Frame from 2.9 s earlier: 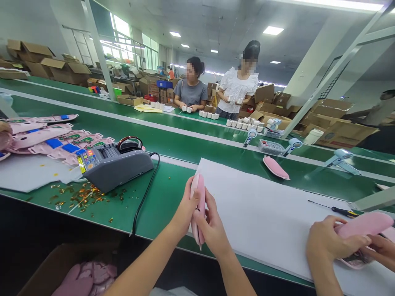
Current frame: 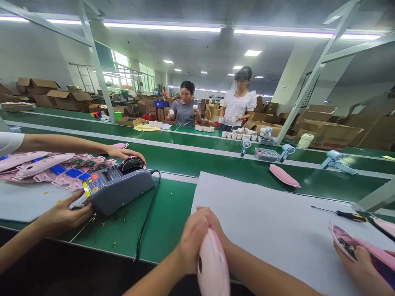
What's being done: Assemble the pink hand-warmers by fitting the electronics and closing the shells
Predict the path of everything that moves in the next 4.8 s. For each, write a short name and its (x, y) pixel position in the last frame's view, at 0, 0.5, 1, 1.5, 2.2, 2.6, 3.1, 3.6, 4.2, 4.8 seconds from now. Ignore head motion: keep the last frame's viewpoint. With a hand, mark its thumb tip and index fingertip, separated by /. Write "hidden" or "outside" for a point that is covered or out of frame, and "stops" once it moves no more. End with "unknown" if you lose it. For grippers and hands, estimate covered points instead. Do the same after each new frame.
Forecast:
pink hand-warmer shell: (212, 261) (204, 266) (204, 271) (198, 259) (206, 228) (197, 213) (195, 219) stops

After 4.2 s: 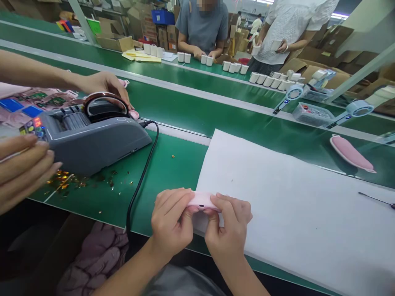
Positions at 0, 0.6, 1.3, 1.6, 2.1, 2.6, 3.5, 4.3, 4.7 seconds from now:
pink hand-warmer shell: (201, 202) (197, 204) (196, 189) (197, 196) (198, 202) (200, 196) (200, 195) (198, 183) (197, 181)
left hand: (189, 202)/(196, 198) (195, 208)/(195, 197) (194, 190)/(197, 186) (194, 195)/(197, 188) (191, 200)/(196, 192) (190, 191)/(197, 189) (189, 192)/(187, 188) (190, 192)/(188, 184) (193, 193)/(188, 183)
right hand: (218, 208)/(210, 200) (211, 206)/(208, 197) (213, 192)/(207, 186) (210, 194)/(205, 186) (209, 200)/(205, 192) (212, 193)/(204, 189) (208, 192)/(214, 187) (206, 195)/(217, 185) (204, 195)/(216, 184)

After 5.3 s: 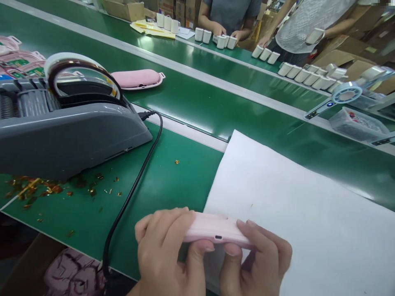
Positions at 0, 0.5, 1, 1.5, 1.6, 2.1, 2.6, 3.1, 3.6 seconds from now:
pink hand-warmer shell: (216, 231) (216, 229) (214, 230) (207, 230) (208, 234) (219, 197) (271, 125) (276, 130) (276, 130)
left hand: (201, 232)/(195, 218) (203, 227)/(197, 214) (199, 234)/(196, 220) (183, 243)/(195, 234) (181, 246)/(193, 239) (200, 197)/(207, 185) (217, 185)/(222, 173) (212, 189)/(222, 184) (213, 182)/(213, 182)
right hand: (231, 239)/(238, 226) (229, 235)/(237, 221) (221, 239)/(233, 227) (239, 260)/(231, 238) (239, 264)/(233, 243) (259, 215)/(253, 212) (274, 131)/(269, 133) (222, 172)/(216, 173) unknown

